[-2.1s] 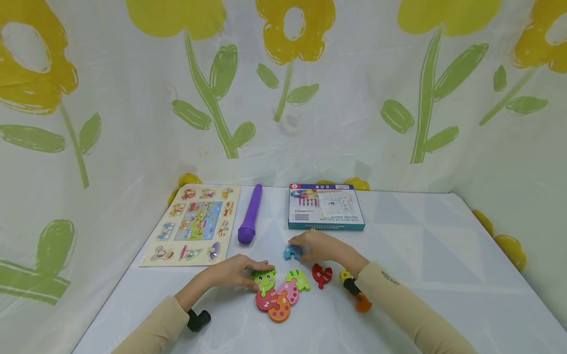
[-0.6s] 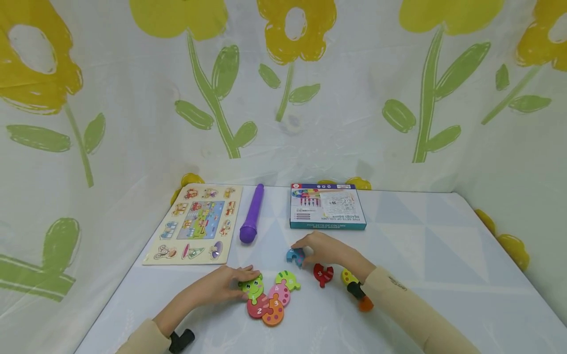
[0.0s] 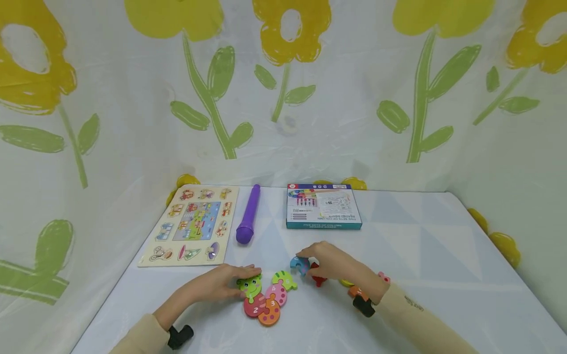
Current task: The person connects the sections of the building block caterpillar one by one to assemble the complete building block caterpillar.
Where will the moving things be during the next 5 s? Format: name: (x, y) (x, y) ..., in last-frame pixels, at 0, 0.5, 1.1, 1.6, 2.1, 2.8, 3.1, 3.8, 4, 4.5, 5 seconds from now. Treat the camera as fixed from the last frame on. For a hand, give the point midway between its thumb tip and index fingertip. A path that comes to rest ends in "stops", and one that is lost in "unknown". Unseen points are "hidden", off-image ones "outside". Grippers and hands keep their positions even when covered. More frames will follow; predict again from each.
blue caterpillar block: (299, 265) (301, 276) (299, 283) (299, 285) stops
right hand: (299, 269) (302, 280) (300, 285) (297, 285) (296, 286) (296, 288) (296, 289) (299, 285) (301, 283) (316, 280) (331, 277)

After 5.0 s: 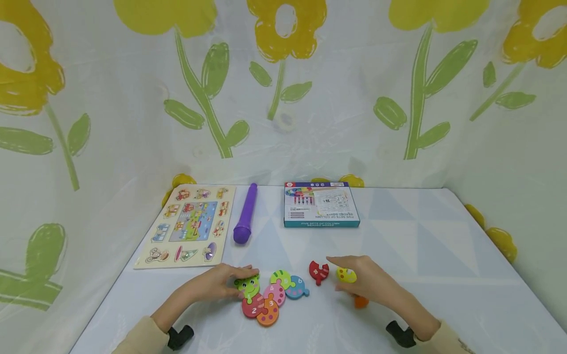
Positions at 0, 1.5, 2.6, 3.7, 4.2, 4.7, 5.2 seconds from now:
yellow dotted caterpillar block: (346, 275) (343, 274) (339, 274) (332, 275) (334, 278) (327, 290) (320, 300)
right hand: (329, 276) (348, 284) (346, 282) (332, 279) (334, 282) (325, 293) (318, 301)

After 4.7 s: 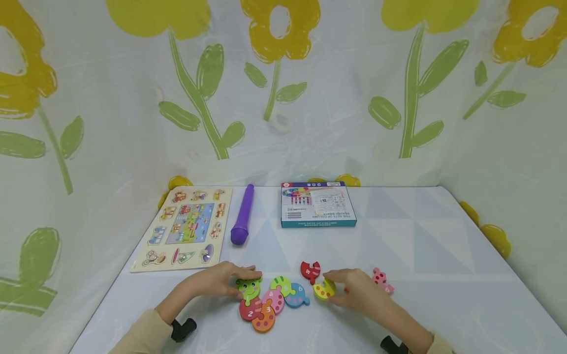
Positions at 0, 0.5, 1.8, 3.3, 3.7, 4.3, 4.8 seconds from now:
yellow dotted caterpillar block: (324, 289) (318, 300) (309, 305) stops
right hand: (323, 293) (316, 300) (308, 304) (309, 277) (306, 274) (306, 270) (311, 271)

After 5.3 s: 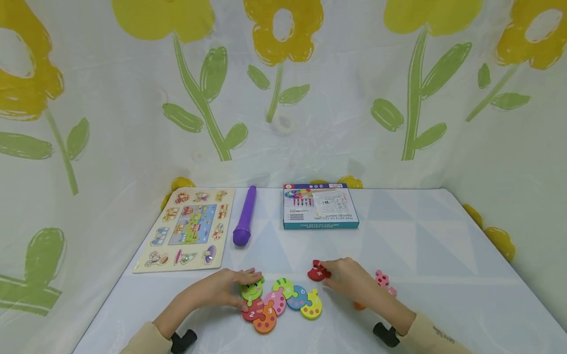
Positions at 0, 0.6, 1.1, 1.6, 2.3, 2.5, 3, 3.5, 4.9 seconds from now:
red striped caterpillar block: (318, 272) (317, 270) (317, 269) (321, 272) (322, 278) (321, 280) (319, 287) stops
right hand: (319, 278) (313, 274) (312, 273) (316, 277) (319, 282) (318, 284) (315, 291) (314, 293) (341, 285)

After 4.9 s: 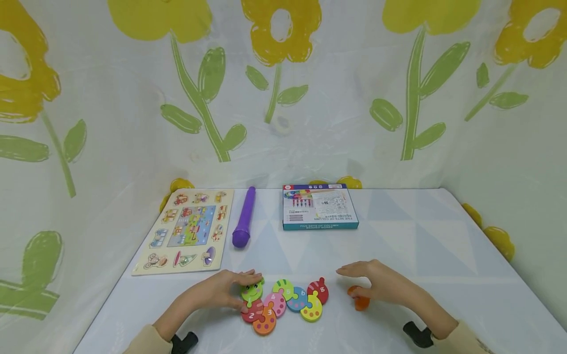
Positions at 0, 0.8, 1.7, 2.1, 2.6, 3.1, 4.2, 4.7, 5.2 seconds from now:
pink dotted caterpillar block: (384, 288) (384, 288) (382, 286) (377, 284) (375, 283) (376, 281) (372, 281) (369, 279) (368, 273)
right hand: (342, 286) (372, 291) (382, 290) (375, 288) (371, 288) (379, 283) (379, 288) (370, 283) (371, 275)

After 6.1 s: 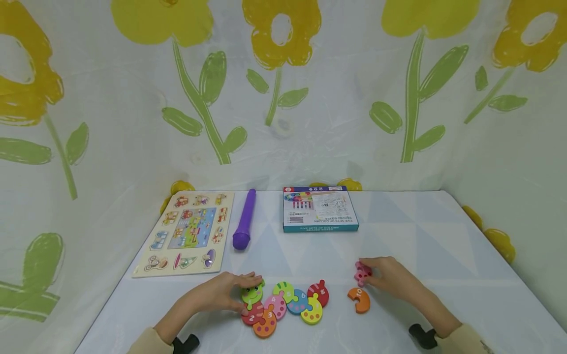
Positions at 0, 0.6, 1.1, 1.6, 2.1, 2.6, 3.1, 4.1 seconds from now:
pink dotted caterpillar block: (363, 272) (362, 273) (361, 272) (362, 271) (356, 268) (348, 270) (340, 271) (328, 280)
right hand: (359, 276) (356, 278) (355, 278) (357, 277) (351, 273) (342, 275) (335, 276) (323, 284)

